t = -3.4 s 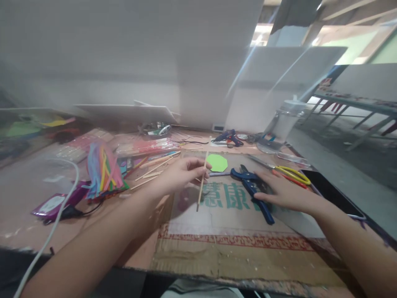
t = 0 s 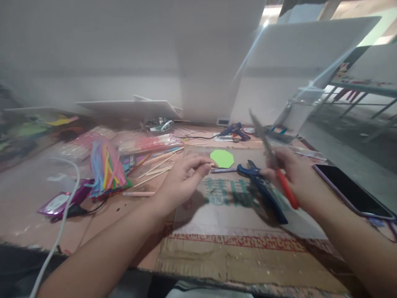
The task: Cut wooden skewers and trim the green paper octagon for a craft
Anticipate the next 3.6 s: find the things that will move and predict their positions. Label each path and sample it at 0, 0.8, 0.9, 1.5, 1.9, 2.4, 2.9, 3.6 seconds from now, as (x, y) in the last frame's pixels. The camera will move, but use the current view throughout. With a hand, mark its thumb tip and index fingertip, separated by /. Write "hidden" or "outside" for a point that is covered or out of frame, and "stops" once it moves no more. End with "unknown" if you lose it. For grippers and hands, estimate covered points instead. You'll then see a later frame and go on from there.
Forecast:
wooden skewer: (203, 166) (213, 174) (213, 175) (213, 176) (213, 173) stops
left hand: (211, 165)/(216, 168) (211, 176)/(220, 184) (212, 176)/(220, 185) (218, 175)/(219, 188) (217, 171)/(216, 185) (219, 173)/(220, 178) (217, 174)/(218, 179) (220, 169)/(216, 185)

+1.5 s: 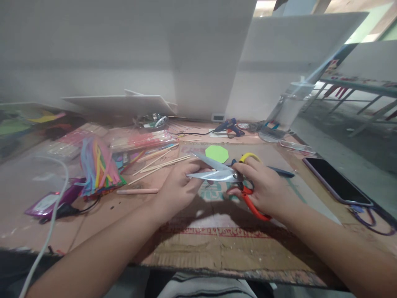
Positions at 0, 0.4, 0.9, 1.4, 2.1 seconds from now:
left hand: (212, 170)/(214, 182) (211, 166)/(210, 180) (213, 167)/(214, 172) (211, 168)/(213, 174) (214, 164)/(210, 179)

